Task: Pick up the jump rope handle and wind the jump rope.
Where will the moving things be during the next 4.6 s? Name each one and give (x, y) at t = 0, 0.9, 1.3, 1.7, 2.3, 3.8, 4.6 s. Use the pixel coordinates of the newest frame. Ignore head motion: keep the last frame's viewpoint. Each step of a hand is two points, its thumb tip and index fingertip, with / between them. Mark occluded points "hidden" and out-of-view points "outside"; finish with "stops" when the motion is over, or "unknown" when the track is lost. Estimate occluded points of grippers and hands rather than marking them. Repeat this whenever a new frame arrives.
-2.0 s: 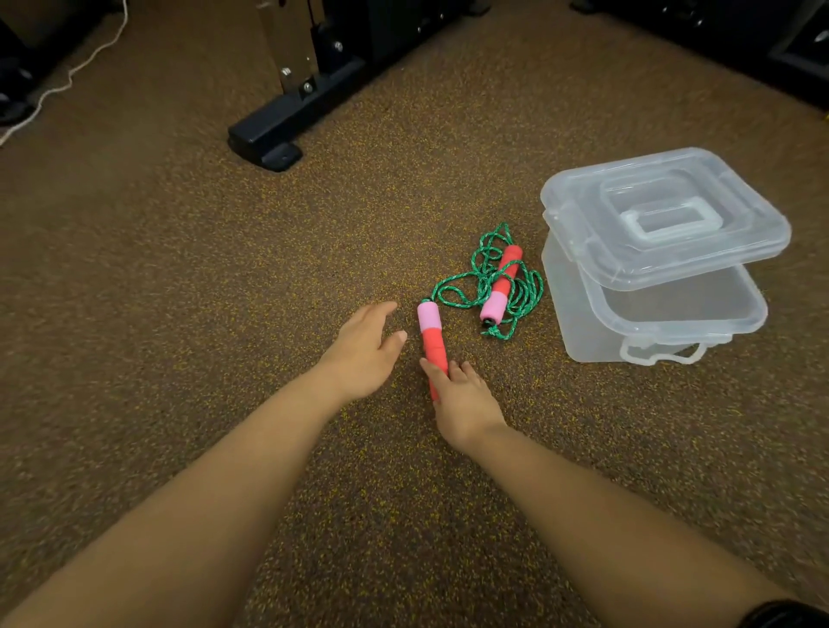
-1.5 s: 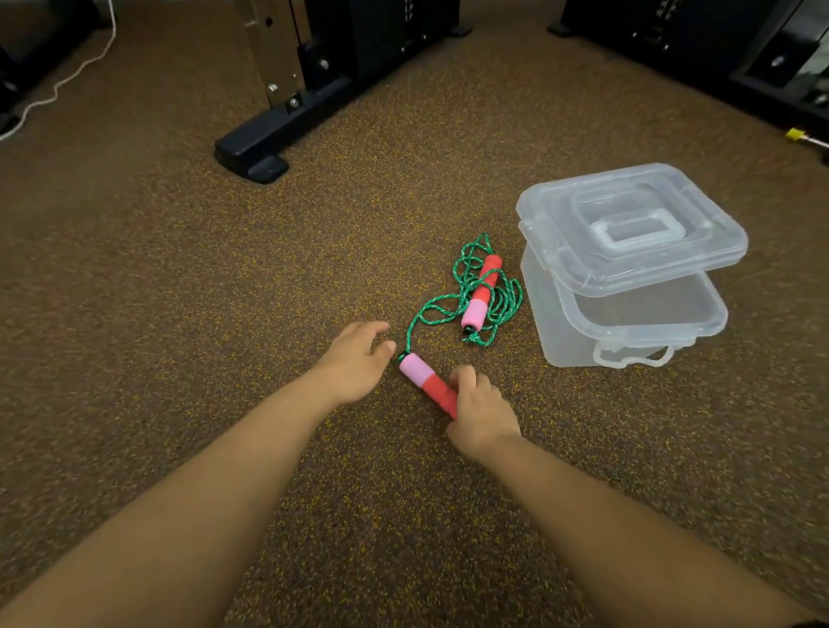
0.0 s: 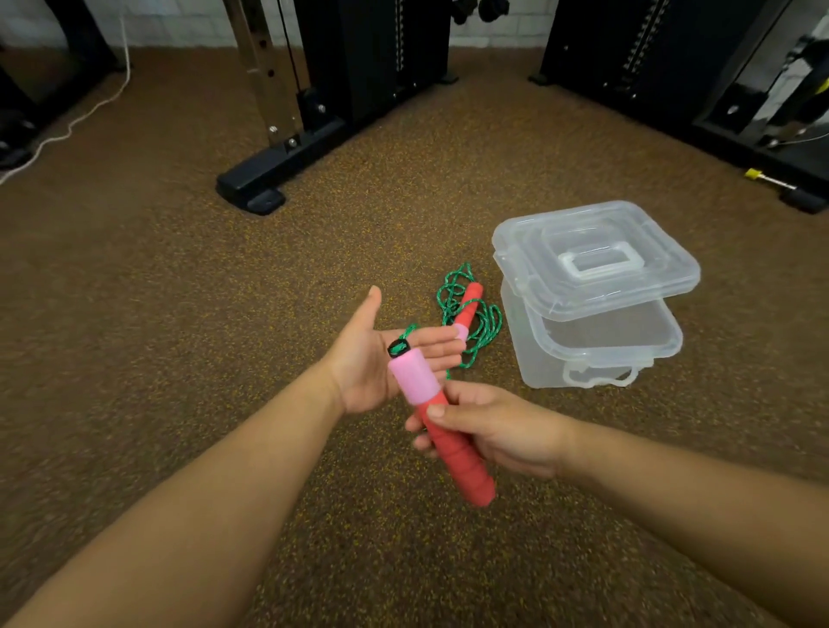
green jump rope with red and pink handles: (434, 369) (451, 377) (441, 382) (437, 383) (426, 397) (421, 354) (424, 361)
left hand: (382, 289)/(458, 343) (451, 303)/(490, 328) (460, 325)/(496, 363) (436, 292)/(480, 317) (446, 321)/(472, 378) (425, 279)/(407, 315) (443, 286)/(425, 322)
right hand: (424, 414)/(409, 407) (443, 454)/(429, 436) (469, 357)/(450, 319) (457, 420)/(456, 427) (433, 380)/(444, 399) (479, 338)/(480, 346) (470, 332)/(462, 355)

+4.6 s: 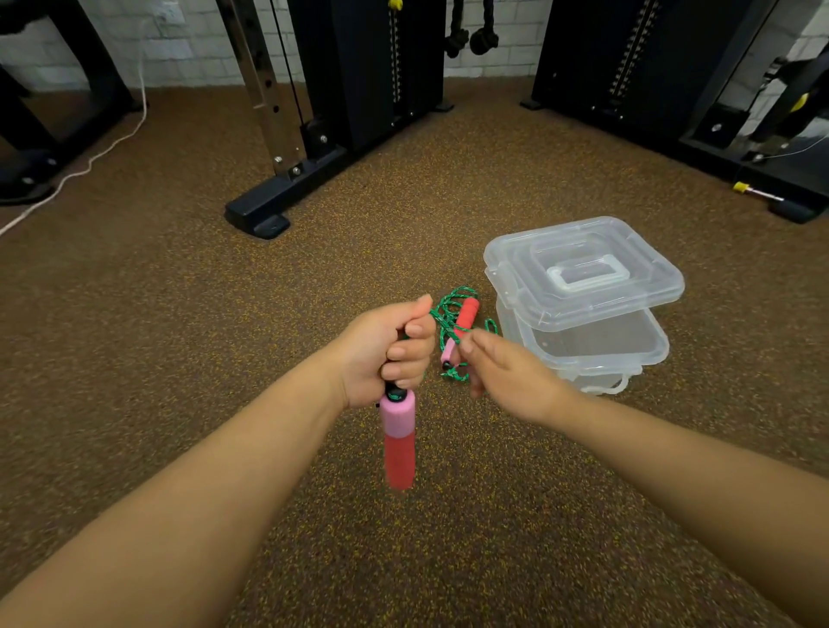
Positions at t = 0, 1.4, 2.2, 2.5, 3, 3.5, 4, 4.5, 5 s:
green jump rope with red and pink handles: (414, 369) (416, 360) (394, 373) (423, 373) (400, 351) (392, 347) (415, 374) (399, 344) (392, 336)
left hand: (431, 299)/(413, 332) (429, 295)/(462, 306) (401, 276)/(457, 356) (451, 313)/(485, 388) (391, 263)/(435, 278) (356, 250)/(426, 292) (451, 328)/(476, 366) (378, 247)/(378, 275) (363, 239)/(363, 266)
right hand: (460, 343)/(452, 365) (448, 379)/(453, 392) (412, 338)/(415, 354) (455, 301)/(458, 320) (441, 376)/(439, 400) (407, 392)/(418, 403) (443, 299)/(450, 314) (459, 341)/(456, 371) (462, 367)/(460, 391)

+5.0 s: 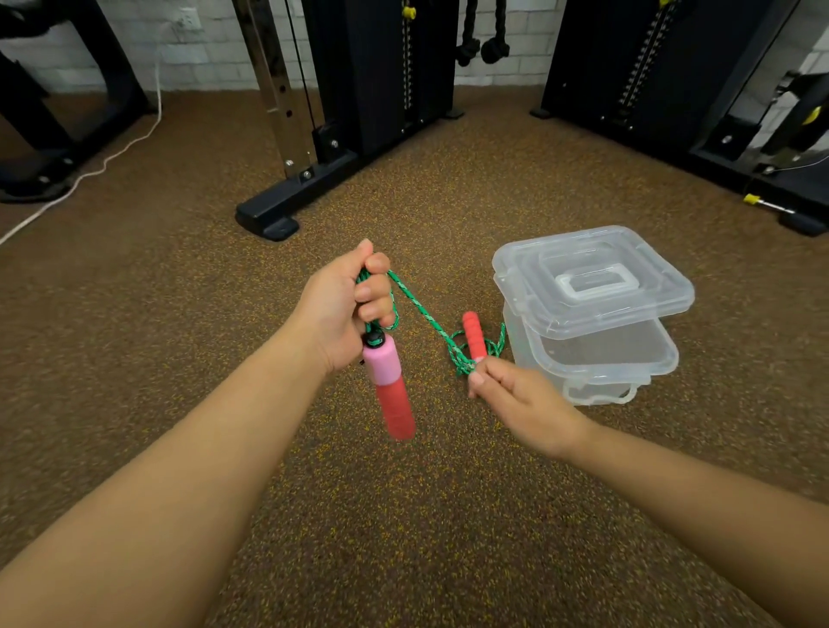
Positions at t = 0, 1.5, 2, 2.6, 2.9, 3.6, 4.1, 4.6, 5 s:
green jump rope with red and pink handles: (402, 339) (399, 342) (399, 363) (385, 355) (386, 349) (396, 359) (401, 334) (403, 351) (401, 358)
left hand: (376, 243)/(375, 270) (394, 253)/(433, 272) (446, 288)/(454, 364) (413, 266)/(391, 303) (400, 252)/(383, 291) (437, 264)/(417, 305) (378, 244)/(427, 259) (415, 258)/(448, 355) (438, 280)/(425, 330)
right hand: (471, 373)/(468, 397) (399, 398)/(416, 414) (441, 312)/(449, 340) (457, 355)/(438, 363) (454, 379)/(447, 397) (435, 323)/(440, 264) (421, 390)/(429, 398) (435, 294)/(441, 321) (454, 290)/(450, 321)

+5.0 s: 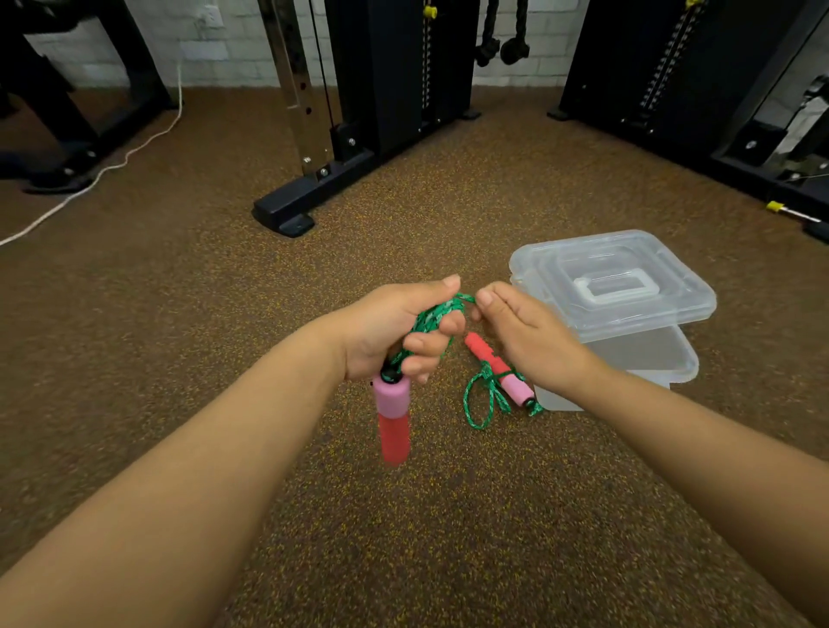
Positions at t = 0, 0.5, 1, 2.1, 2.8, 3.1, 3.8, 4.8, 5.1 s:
green jump rope with red and pink handles: (421, 356) (411, 345) (413, 333) (406, 327) (392, 319) (417, 349) (427, 329) (420, 350) (417, 331)
left hand: (461, 280)/(447, 329) (417, 239)/(415, 284) (385, 227)/(448, 270) (409, 228)/(395, 268) (377, 214)/(372, 251) (444, 254)/(424, 291) (406, 231)/(466, 277) (463, 282)/(459, 314) (430, 252)/(459, 279)
right hand: (475, 290)/(470, 321) (448, 401)/(444, 422) (430, 409)/(430, 427) (490, 305)/(496, 334) (513, 361)/(511, 388) (478, 356)/(467, 322) (432, 378)/(447, 397) (473, 345)/(465, 362) (449, 385)/(450, 405)

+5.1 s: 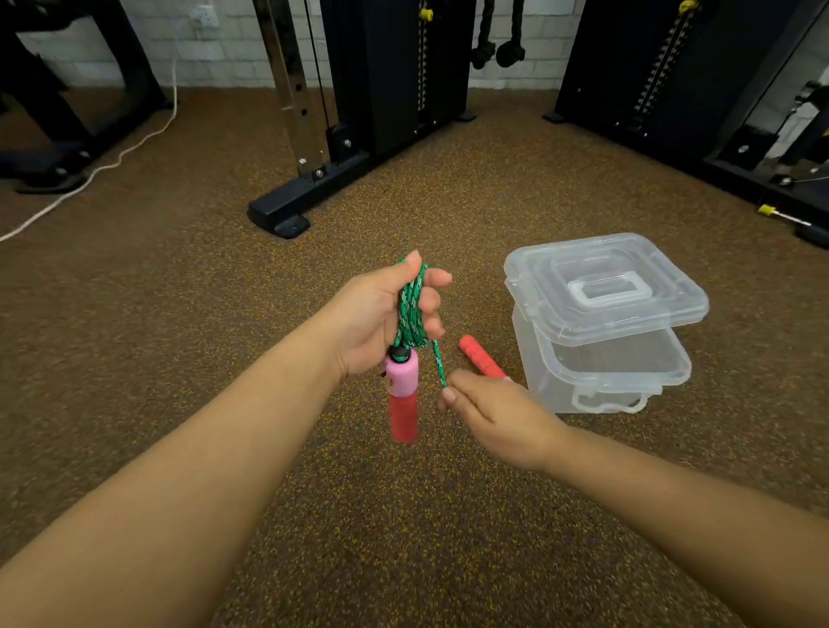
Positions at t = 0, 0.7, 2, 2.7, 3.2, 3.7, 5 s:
green jump rope with red and pink handles: (411, 334) (440, 332) (408, 336) (428, 339) (418, 332) (432, 364) (405, 329)
left hand: (424, 256)/(453, 282) (464, 274)/(443, 345) (442, 245)/(419, 304) (376, 220)/(491, 308) (365, 224)/(448, 285) (454, 274)/(480, 376) (419, 261)/(437, 278)
right hand: (443, 389)/(444, 409) (450, 309)/(451, 342) (446, 338)/(426, 308) (448, 358)/(443, 383) (432, 359)/(435, 377) (463, 305)/(467, 314) (432, 357)/(428, 381)

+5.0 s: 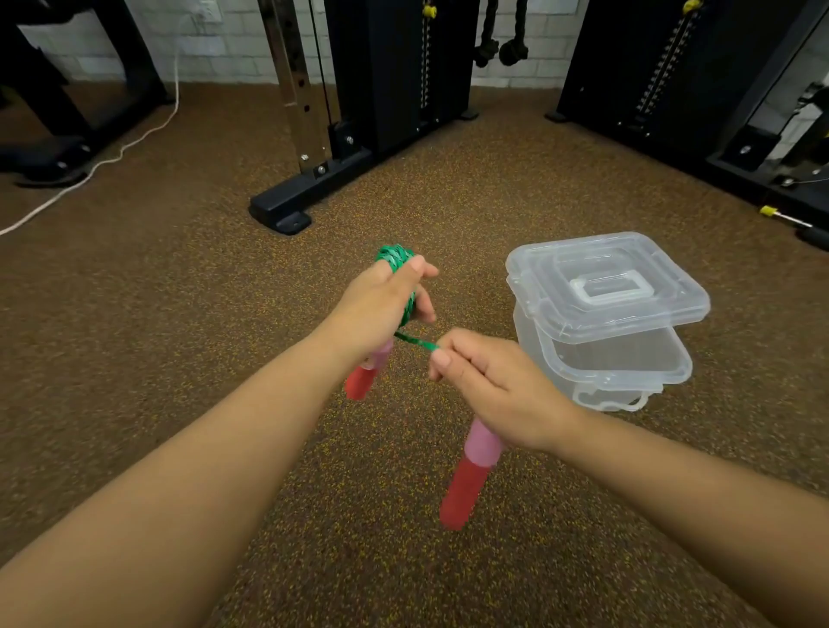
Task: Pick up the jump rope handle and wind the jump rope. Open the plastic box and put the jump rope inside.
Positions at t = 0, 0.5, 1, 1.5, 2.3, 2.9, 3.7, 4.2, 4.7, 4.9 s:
green jump rope with red and pink handles: (407, 324) (422, 329) (417, 350) (427, 377) (444, 360) (450, 361) (450, 348) (468, 361) (491, 356) (500, 358)
left hand: (421, 256)/(439, 273) (446, 268)/(439, 350) (431, 245)/(408, 306) (457, 288)/(420, 325) (459, 361)/(476, 349) (440, 337)/(452, 326) (436, 325)/(448, 315) (456, 329)/(459, 328) (481, 328)/(488, 324) (490, 330)/(497, 329)
right hand: (434, 351)/(430, 375) (460, 295)/(461, 320) (461, 314)/(436, 329) (431, 363)/(409, 338) (449, 350)/(436, 342) (463, 346)/(455, 339) (574, 315)/(576, 296) (602, 316)/(613, 316) (589, 313)/(588, 309) (589, 313)/(587, 310)

